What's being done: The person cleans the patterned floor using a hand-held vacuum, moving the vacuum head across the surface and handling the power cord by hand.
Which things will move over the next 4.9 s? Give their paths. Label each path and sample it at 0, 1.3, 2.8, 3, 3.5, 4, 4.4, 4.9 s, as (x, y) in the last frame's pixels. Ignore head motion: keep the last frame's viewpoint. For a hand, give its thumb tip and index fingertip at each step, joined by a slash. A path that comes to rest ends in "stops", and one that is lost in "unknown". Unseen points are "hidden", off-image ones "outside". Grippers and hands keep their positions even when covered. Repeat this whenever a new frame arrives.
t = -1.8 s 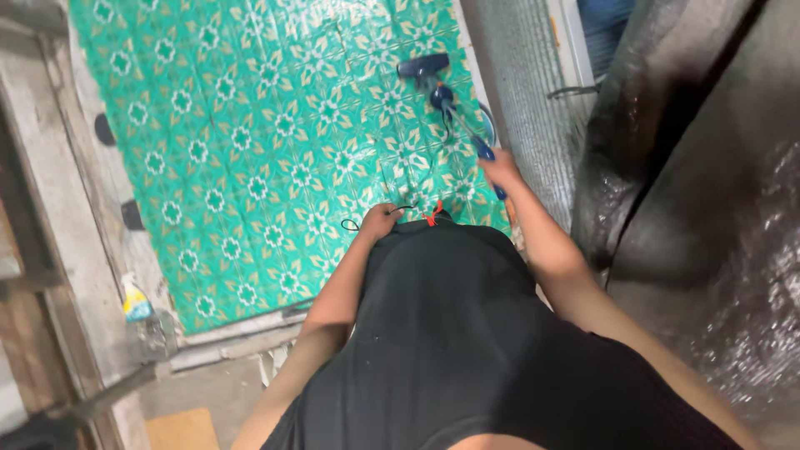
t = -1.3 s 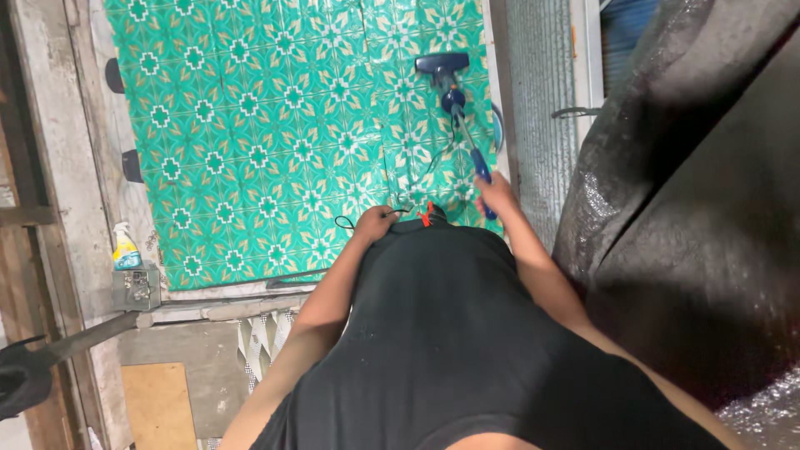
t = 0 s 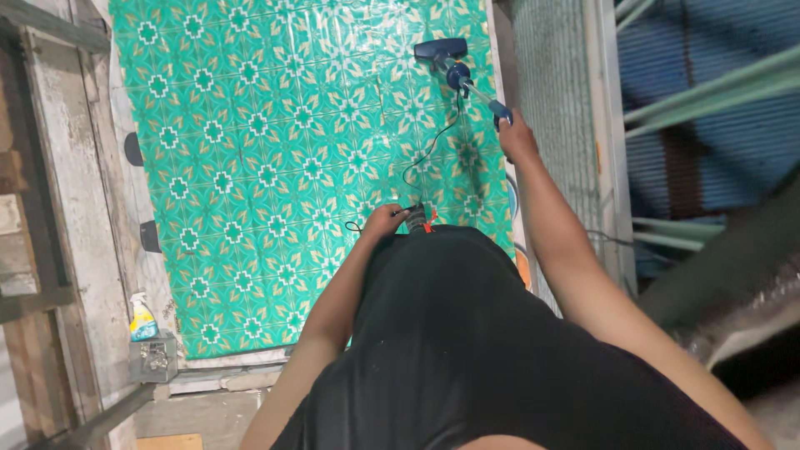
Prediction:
blue stick vacuum cleaner: (460, 79) outside (453, 72) (448, 24) outside (456, 80) (456, 95) outside
black power cord: (414, 200) (411, 106) (382, 119) (388, 113) (387, 100) (394, 129) stops
left hand: (408, 213)/(403, 214) (398, 119)/(395, 132) (382, 116)/(377, 131) (383, 109)/(378, 124) (384, 117)/(381, 131) (395, 124)/(392, 136) (391, 124)/(387, 136) (389, 127)/(384, 140)
right hand: (503, 120)/(515, 110) (480, 2)/(487, 4) (488, 146)/(496, 168) (487, 95)/(495, 119) (478, 18)/(483, 51) (492, 165)/(501, 190) (489, 159)/(499, 187) (478, 32)/(483, 61)

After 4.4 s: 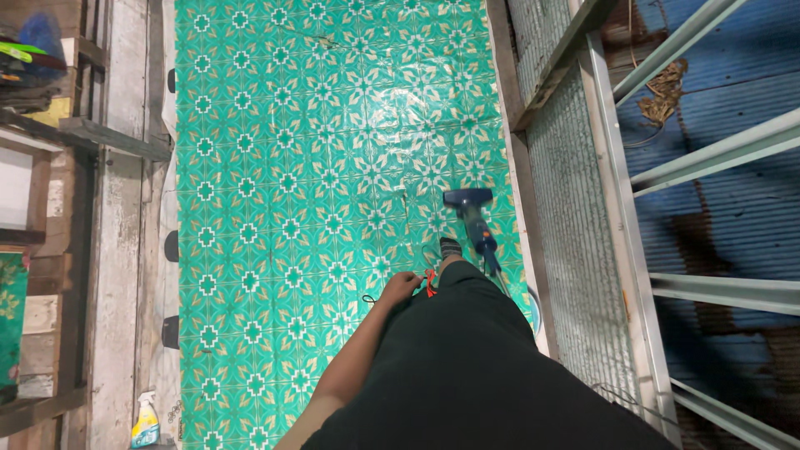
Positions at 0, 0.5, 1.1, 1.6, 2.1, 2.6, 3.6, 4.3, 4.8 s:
blue stick vacuum cleaner: (485, 246) (475, 160) (485, 209) (490, 254) (475, 167) (473, 160) (475, 191) (493, 97) (503, 125)
black power cord: (424, 278) (423, 278) (423, 287) (423, 271) (423, 270) (411, 260) (410, 275) (430, 196) (449, 198)
left hand: (425, 275)/(419, 283) (423, 277)/(417, 285) (420, 282)/(415, 290) (421, 278)/(416, 284) (417, 271)/(415, 276) (411, 275)/(408, 283) (408, 271)/(405, 280) (430, 206)/(425, 216) (443, 192)/(436, 201)
right hand: (519, 314)/(529, 338) (507, 199)/(511, 218) (531, 273)/(535, 258) (535, 342)/(536, 333) (516, 218)/(514, 216) (516, 190)/(524, 186) (504, 244)/(510, 225) (517, 108)/(529, 98) (536, 191)/(550, 173)

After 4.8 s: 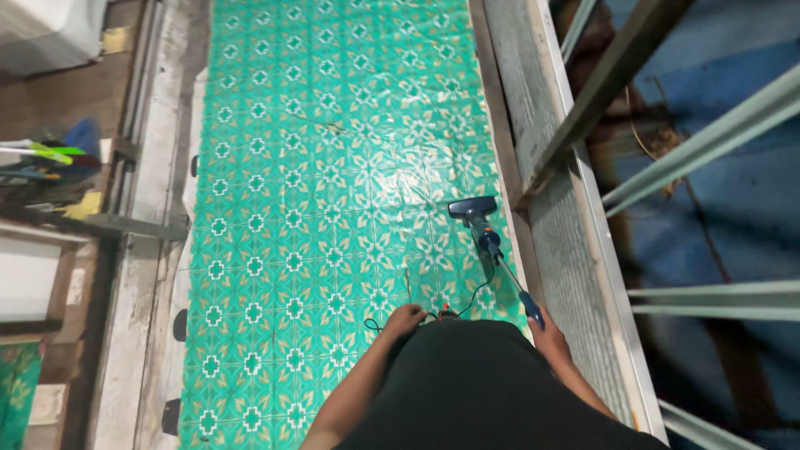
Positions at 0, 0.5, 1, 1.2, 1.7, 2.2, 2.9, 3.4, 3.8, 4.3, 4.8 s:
blue stick vacuum cleaner: (490, 244) (495, 267) (482, 189) (481, 177) (495, 238) (512, 288) (498, 247) (510, 362) (500, 360) (487, 346) outside
black power cord: (438, 315) (424, 313) (431, 294) (429, 283) (432, 312) (438, 309) (441, 310) (434, 375) (426, 429) (423, 437) outside
left hand: (431, 310)/(425, 317) (427, 314)/(422, 319) (419, 312)/(413, 317) (413, 312)/(409, 319) (430, 308)/(425, 314) (439, 306)/(431, 313) (440, 323)/(433, 327) (429, 378)/(423, 384) (426, 426)/(422, 428) outside outside
right hand: (525, 314)/(539, 294) (531, 361)/(542, 347) (514, 236)/(521, 225) (502, 219)/(513, 203) (537, 320)/(548, 305) (559, 384)/(567, 368) (535, 323)/(544, 310) outside outside (519, 423)/(524, 396) outside

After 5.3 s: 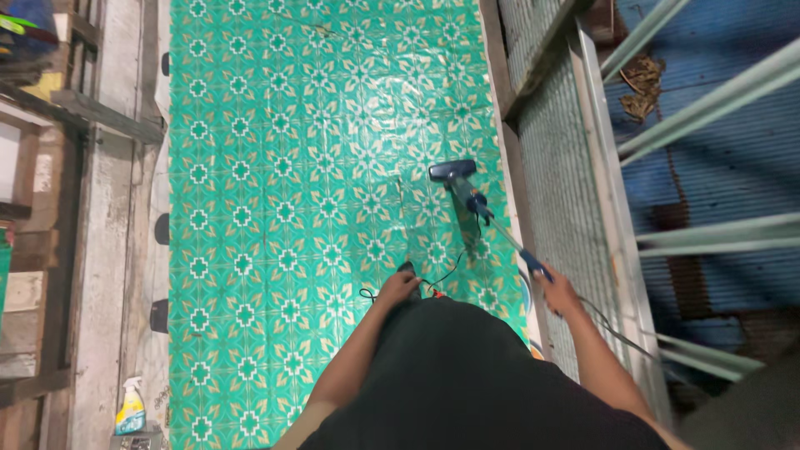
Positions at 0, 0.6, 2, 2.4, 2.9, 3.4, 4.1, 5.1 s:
blue stick vacuum cleaner: (478, 205) (445, 145) (429, 160) (404, 117) (423, 180) (446, 254) (407, 138) (418, 184)
black power cord: (432, 283) (393, 236) (391, 234) (369, 209) (401, 252) (417, 297) (377, 250) (405, 260)
left hand: (423, 278)/(418, 280) (390, 258)/(385, 266) (389, 238)/(385, 244) (369, 230)/(366, 237) (387, 251)/(384, 256) (407, 289)/(402, 294) (374, 268)/(370, 273) (398, 268)/(393, 273)
right hand: (534, 272)/(536, 261) (471, 190)/(473, 189) (470, 212)/(475, 204) (422, 158)/(425, 168) (465, 243)/(461, 251) (504, 346)/(502, 343) (428, 182)/(433, 169) (454, 241)/(464, 224)

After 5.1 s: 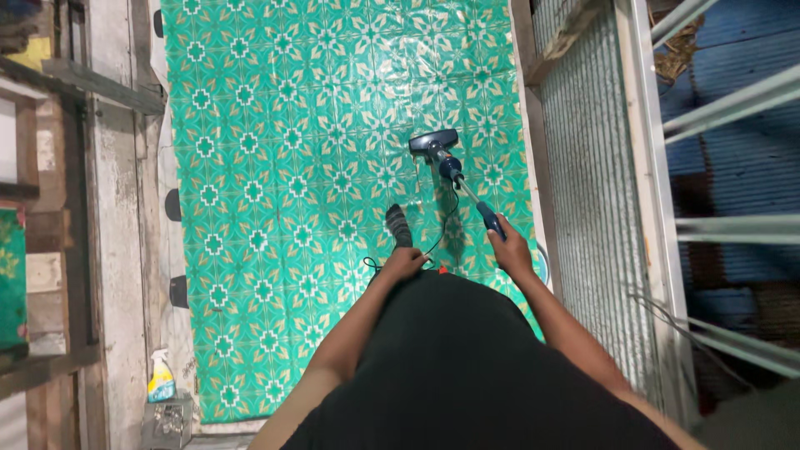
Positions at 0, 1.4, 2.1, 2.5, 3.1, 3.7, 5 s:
blue stick vacuum cleaner: (451, 170) outside outside outside outside outside outside
black power cord: (434, 247) (379, 60) outside outside outside outside outside
left hand: (427, 256)/(421, 260) (372, 62)/(368, 76) outside outside outside outside outside/(331, 8)
right hand: (489, 232)/(499, 213) (428, 11)/outside outside outside outside outside outside

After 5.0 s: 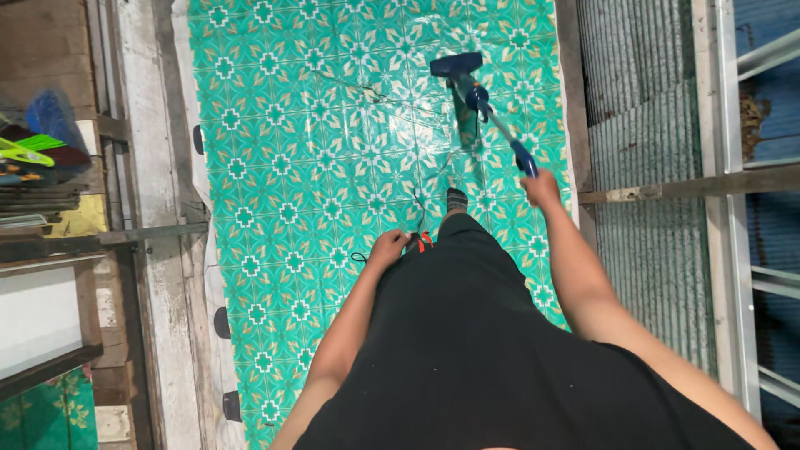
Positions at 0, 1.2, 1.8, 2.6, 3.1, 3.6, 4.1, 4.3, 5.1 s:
blue stick vacuum cleaner: (478, 100) (489, 67) (494, 173) (509, 50) (533, 86) (575, 154) (581, 134) (578, 127) (577, 77)
black power cord: (421, 217) (433, 191) (439, 221) (436, 177) (485, 198) (514, 197) (512, 185) (520, 179) (590, 136)
left hand: (408, 235)/(405, 241) (403, 226)/(401, 233) (423, 231)/(418, 238) (415, 219)/(409, 226) (471, 199)/(463, 207) (505, 190)/(496, 199) (502, 181)/(494, 190) (501, 187)/(493, 196) (585, 151)/(590, 129)
right hand: (521, 178)/(527, 176) (518, 112)/(525, 93) (525, 267)/(534, 247) (512, 91)/(512, 99) (552, 168)/(557, 170) (625, 256)/(626, 257) (630, 225)/(636, 209) (628, 217)/(631, 204) (606, 155)/(617, 127)

